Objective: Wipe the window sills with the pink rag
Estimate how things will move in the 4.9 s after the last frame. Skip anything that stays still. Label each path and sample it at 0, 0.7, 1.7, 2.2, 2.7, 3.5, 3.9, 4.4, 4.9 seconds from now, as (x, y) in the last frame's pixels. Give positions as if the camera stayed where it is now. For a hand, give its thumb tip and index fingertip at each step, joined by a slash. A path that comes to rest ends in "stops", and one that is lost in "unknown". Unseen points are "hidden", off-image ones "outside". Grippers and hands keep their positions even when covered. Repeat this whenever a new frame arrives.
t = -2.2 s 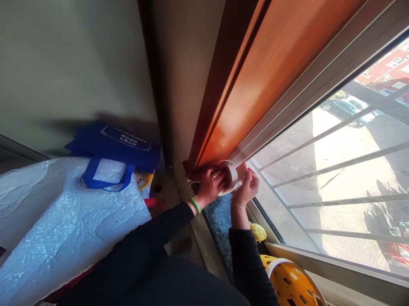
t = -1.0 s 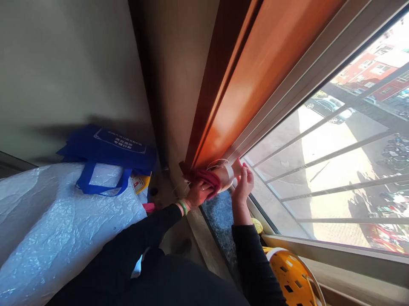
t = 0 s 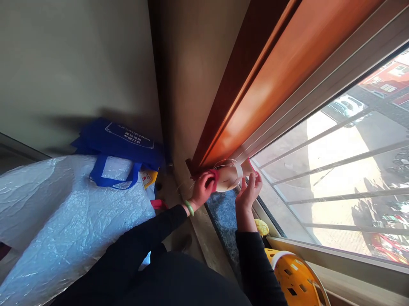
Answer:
pink rag: (211, 178) (219, 173) (224, 200) (221, 194) (234, 200) (236, 194) (234, 200) (235, 197) (240, 189)
left hand: (215, 181)/(218, 177) (229, 174)/(235, 169) (221, 176)/(223, 177) (222, 174)/(225, 163) (234, 165)/(231, 167) (228, 169)/(230, 167) (231, 174)/(229, 167) (224, 186)/(230, 167) (225, 187)/(231, 168)
right hand: (252, 174)/(254, 172) (232, 181)/(240, 179) (232, 196)/(231, 191) (211, 196)/(213, 189) (246, 205)/(237, 194) (224, 189)/(229, 179) (225, 205)/(229, 195) (231, 195)/(231, 193) (238, 186)/(236, 192)

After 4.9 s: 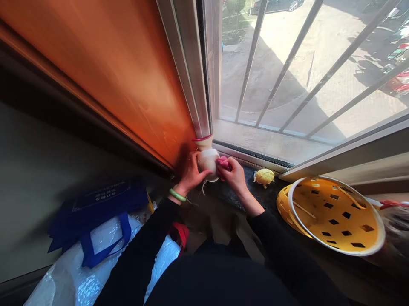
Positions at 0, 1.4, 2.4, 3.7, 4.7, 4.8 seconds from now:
pink rag: (222, 163) (228, 172) (228, 169) (212, 193) (209, 181) (207, 178)
left hand: (211, 172)/(201, 154) (210, 170)/(199, 153) (209, 168)/(199, 151) (213, 189)/(206, 179) (204, 174)/(205, 169) (200, 168)/(200, 162)
right hand: (218, 163)/(222, 168) (217, 182)/(217, 172) (219, 174)/(217, 171) (217, 183)/(217, 178) (211, 168)/(228, 147) (210, 169)/(227, 149)

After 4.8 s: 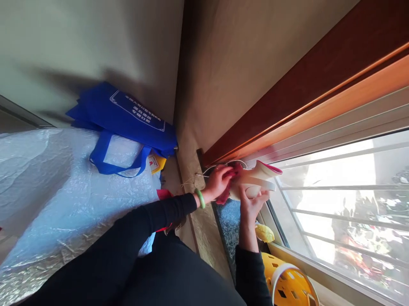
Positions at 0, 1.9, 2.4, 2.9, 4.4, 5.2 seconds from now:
pink rag: (227, 186) (291, 184) (277, 193) (275, 189) (264, 193) (257, 182)
cream vase-shaped appliance with pink rim: (249, 182) (253, 186) (252, 185) (248, 184) (246, 181) (241, 176)
left hand: (230, 175)/(235, 171) (256, 177)/(260, 178) (254, 191)/(253, 176) (243, 175)/(243, 176) (245, 180)/(244, 164) (241, 166)/(243, 159)
right hand: (240, 185)/(264, 185) (297, 191)/(301, 181) (264, 178)/(267, 175) (265, 178)/(258, 174) (267, 173)/(258, 174) (257, 182)/(259, 183)

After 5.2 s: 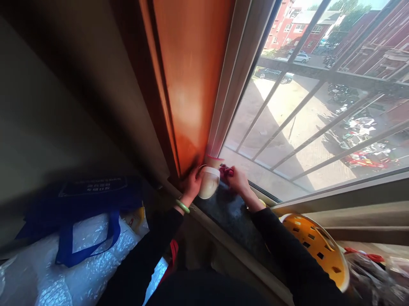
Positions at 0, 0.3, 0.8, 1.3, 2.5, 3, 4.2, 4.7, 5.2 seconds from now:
pink rag: (226, 173) (230, 164) (206, 156) (220, 164) (224, 179) (220, 184) (225, 173) (220, 192) (225, 180)
left hand: (203, 172)/(203, 165) (226, 181)/(201, 160) (224, 174)/(213, 161) (221, 176)/(210, 160) (214, 175)/(206, 161) (211, 176)/(206, 162) (217, 181)/(207, 159) (214, 180)/(209, 161) (215, 181)/(210, 162)
right hand: (226, 174)/(227, 174) (228, 165)/(231, 157) (203, 154)/(207, 154) (218, 166)/(218, 158) (223, 182)/(221, 174) (221, 173)/(216, 173) (216, 155)/(214, 160) (230, 179)/(223, 180) (234, 170)/(221, 169)

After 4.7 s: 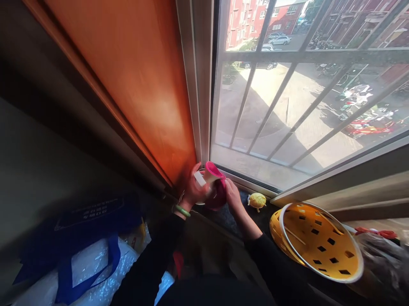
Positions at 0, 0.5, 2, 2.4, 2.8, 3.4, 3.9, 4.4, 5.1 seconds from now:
pink rag: (217, 195) (219, 182) (217, 188) (214, 179) (221, 196) (198, 186) (198, 184) (193, 183) (203, 182)
cream vase-shaped appliance with pink rim: (207, 182) (207, 184) (204, 179) (203, 184) (202, 183) (202, 180) (206, 180) (216, 189) (221, 185)
left hand: (208, 184)/(200, 165) (210, 184)/(201, 166) (211, 175)/(199, 168) (193, 173)/(198, 166) (192, 176)/(194, 170) (205, 191)/(202, 181) (202, 188)/(203, 178) (197, 190)/(196, 179) (205, 188)/(211, 180)
right hand: (224, 179)/(218, 181) (225, 170)/(213, 171) (215, 189)/(212, 180) (212, 178)/(208, 169) (218, 200)/(219, 193) (212, 189)/(217, 180) (208, 185)/(214, 180) (226, 181)/(227, 179) (231, 180)/(232, 178)

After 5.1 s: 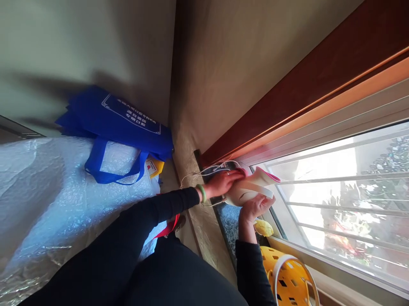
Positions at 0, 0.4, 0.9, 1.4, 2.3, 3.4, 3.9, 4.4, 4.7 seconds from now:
pink rag: (238, 173) (221, 177) (222, 170) (248, 217) (219, 188) (237, 199) (265, 224) (250, 219) (241, 212)
cream vase-shaped appliance with pink rim: (249, 189) (244, 184) (241, 174) (245, 173) stops
yellow toy turtle: (263, 228) (263, 228) (263, 228) (263, 228) (263, 228) (265, 224) (266, 211) (269, 207) (262, 201)
thin white cord: (199, 174) (199, 174) (199, 174) (199, 174) (213, 168) (225, 178) stops
left hand: (235, 179)/(247, 179) (223, 186)/(230, 184) (219, 163)/(225, 154) (214, 194)/(217, 191) (203, 169)/(203, 170) (255, 226)/(273, 221) (267, 217)/(263, 202) (273, 206)/(264, 199) (262, 209)/(261, 192)
right hand: (263, 193)/(263, 192) (263, 190)/(263, 186) (259, 181)/(259, 181) (246, 221)/(248, 209) (208, 192)/(206, 190) (234, 209)/(235, 199) (269, 227)/(268, 216) (254, 222)/(256, 215) (237, 223)/(242, 210)

